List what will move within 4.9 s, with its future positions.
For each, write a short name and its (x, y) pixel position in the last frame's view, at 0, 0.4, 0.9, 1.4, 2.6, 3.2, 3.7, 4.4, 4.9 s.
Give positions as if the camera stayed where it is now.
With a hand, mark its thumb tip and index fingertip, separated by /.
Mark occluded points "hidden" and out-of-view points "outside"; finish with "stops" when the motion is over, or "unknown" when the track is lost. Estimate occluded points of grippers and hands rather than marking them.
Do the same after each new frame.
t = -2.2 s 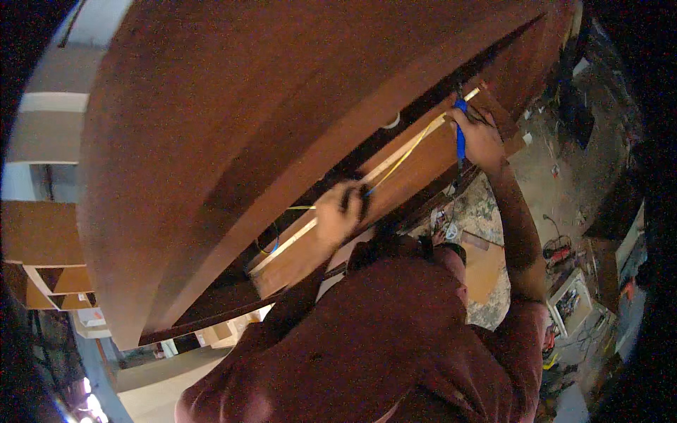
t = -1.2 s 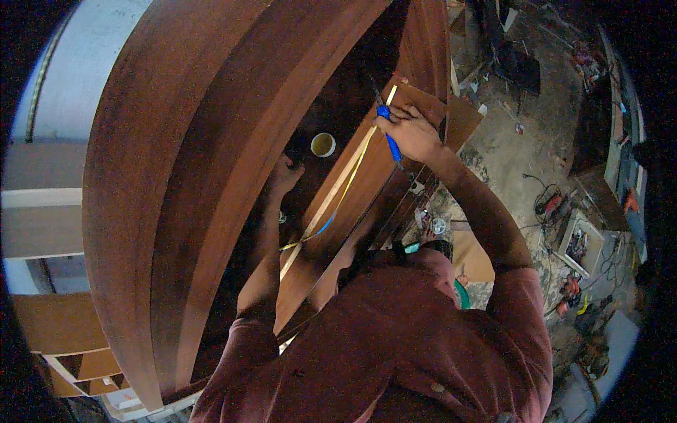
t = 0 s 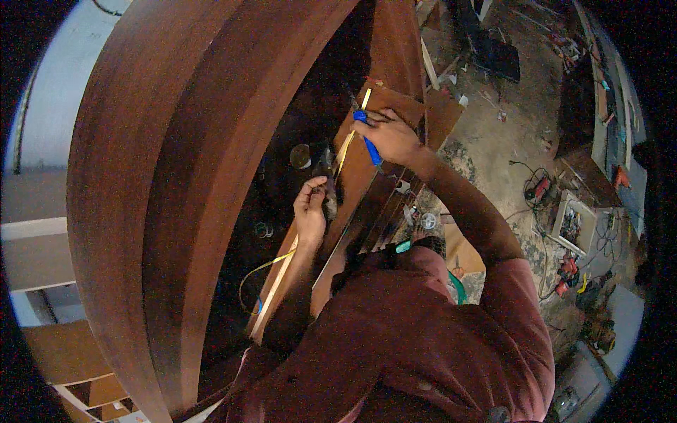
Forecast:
blue soldering iron: (366, 133) (367, 132) (367, 133) (367, 130) (447, 227) (491, 236) (489, 237) (469, 224) (467, 229)
slotted metal plate: (327, 180) (327, 180) (334, 170) (334, 159) (358, 122) (364, 118) (369, 117) (351, 108) (352, 101)
yellow LED strip: (344, 153) (344, 150) (278, 258) (273, 259) (354, 125) (360, 125) (363, 123) hidden hidden
left hand: (322, 190)/(326, 180) (329, 200)/(327, 174) (323, 191)/(326, 175) (319, 176)/(323, 163) (359, 143)/(345, 128) (365, 139)/(348, 119) (369, 136)/(358, 118) (348, 125)/(341, 112) (342, 112)/(339, 101)
right hand: (367, 136)/(358, 127) (372, 138)/(359, 128) (370, 135)/(357, 126) (367, 135)/(358, 125) (432, 241)/(434, 227) (484, 229)/(484, 221) (484, 230)/(485, 222) (463, 225)/(467, 212) (462, 230)/(465, 217)

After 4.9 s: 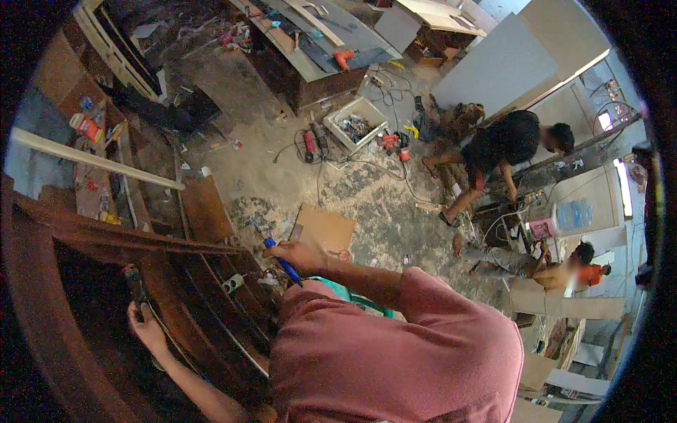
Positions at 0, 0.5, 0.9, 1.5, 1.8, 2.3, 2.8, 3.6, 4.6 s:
blue soldering iron: (279, 257) (257, 269) (247, 274) (279, 262) (266, 244) (271, 239) (270, 239) (195, 264) (194, 268)
slotted metal plate: (137, 291) (194, 301) (195, 300) (204, 302) (209, 303) (147, 295) (148, 292) stops
left hand: (142, 305)/(133, 300) (203, 300)/(196, 294) (198, 306)/(199, 299) (258, 309)/(242, 283) (227, 312)/(197, 302) (161, 301)/(141, 300) (159, 297)/(142, 299) (159, 295)/(146, 295) (163, 289)/(149, 289)
right hand: (278, 263)/(268, 254) (242, 274)/(238, 264) (234, 286)/(233, 277) (266, 277)/(262, 268) (251, 248)/(248, 242) (257, 240)/(256, 237) (257, 243)/(256, 238) (183, 268)/(183, 257) (179, 274)/(180, 258)

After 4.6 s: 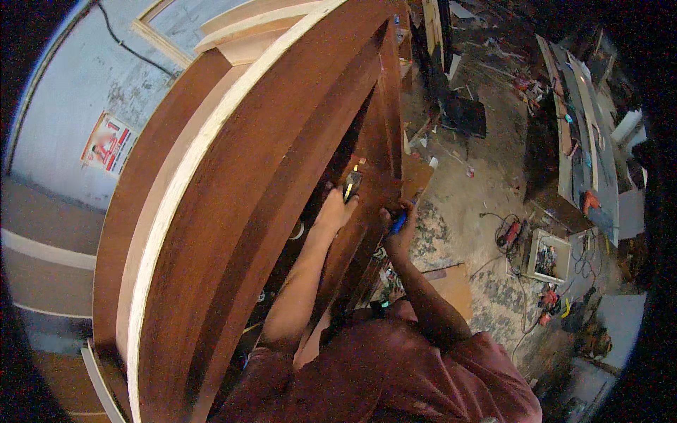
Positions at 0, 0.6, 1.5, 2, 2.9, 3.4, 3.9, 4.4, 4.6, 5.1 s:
blue soldering iron: (400, 220) (378, 231) (416, 247) (437, 256) (452, 266) (458, 267) (460, 269) (454, 267) (448, 261) (447, 263)
slotted metal plate: (350, 188) (349, 186) (342, 203) stops
left hand: (356, 199)/(344, 185) (358, 197)/(342, 188) (348, 160)/(340, 151) (348, 155)/(343, 154) (336, 150)/(339, 152) (353, 163)/(352, 161) (347, 162)/(343, 149) (338, 157)/(335, 163) (347, 159)/(341, 169) (353, 165)/(348, 167)
right hand: (386, 209)/(398, 202) (356, 232)/(374, 217) (398, 244)/(410, 233) (423, 248)/(433, 241) (440, 258)/(448, 254) (445, 259)/(453, 255) (449, 260)/(455, 257) (443, 258)/(450, 255) (436, 254)/(443, 249) (434, 256)/(441, 252)

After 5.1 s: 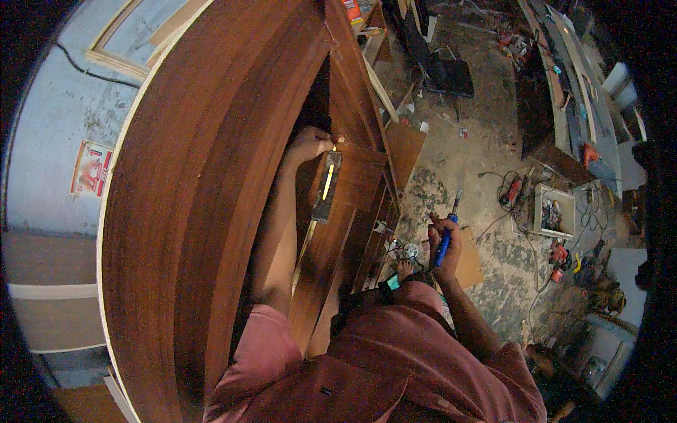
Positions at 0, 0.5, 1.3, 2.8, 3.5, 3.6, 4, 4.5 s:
blue soldering iron: (446, 235) (451, 234) (456, 236) (438, 229) (385, 203) (385, 204) (392, 214) (435, 231)
left hand: (333, 144)/(329, 147) (317, 136)/(320, 131) (328, 135)/(327, 135) (326, 151)/(326, 145) (333, 182)/(326, 173) (333, 184)/(325, 174) (326, 166)/(318, 161) (324, 147)/(318, 149)
right hand: (432, 229)/(439, 223) (437, 228)/(443, 223) (443, 228)/(448, 224) (426, 220)/(430, 215) (368, 195)/(382, 184) (367, 197)/(381, 186) (371, 208)/(387, 198) (418, 222)/(430, 216)

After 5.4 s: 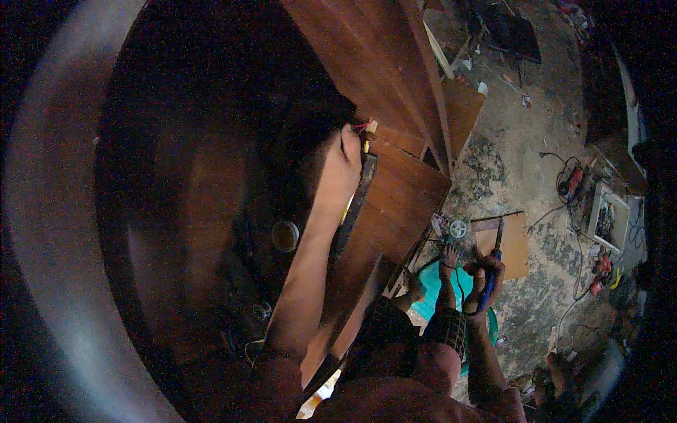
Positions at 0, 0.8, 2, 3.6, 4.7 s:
blue soldering iron: (492, 277) (494, 278) (496, 279) (509, 295) (524, 304)
left hand: (349, 131)/(347, 140) (351, 139)/(347, 137) (335, 133)/(331, 133) (249, 235)/(239, 219) (347, 99)/(312, 87)
right hand: (482, 269)/(488, 258) (488, 274)/(491, 257) (487, 272)/(492, 257) (497, 287)/(504, 272) (516, 296)/(518, 283)

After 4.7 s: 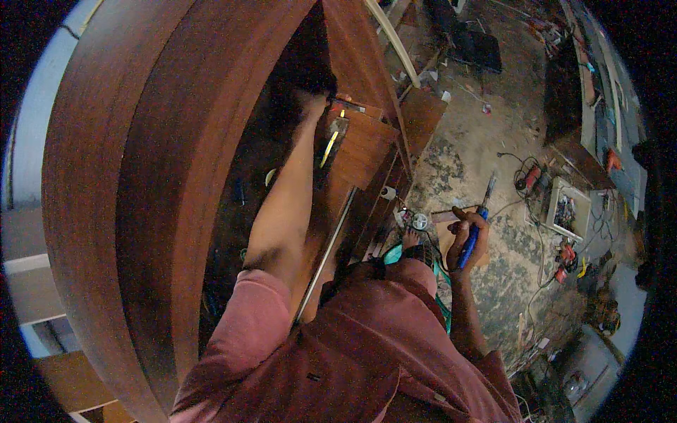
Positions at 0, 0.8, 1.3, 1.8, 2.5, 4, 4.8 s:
blue soldering iron: (475, 231) (416, 185) (401, 172) (398, 169) stops
left hand: (328, 88)/(301, 78) (331, 113)/(329, 110) (334, 109)/(331, 109) (330, 108)/(331, 106) (335, 115)/(333, 113) (336, 121)/(334, 117) (341, 113)/(337, 116)
right hand: (466, 222)/(467, 215) (400, 172)/(408, 165) (383, 163)/(396, 153) (379, 165)/(392, 151) (379, 161)/(389, 149) (378, 169)/(386, 154) (375, 167)/(387, 152)

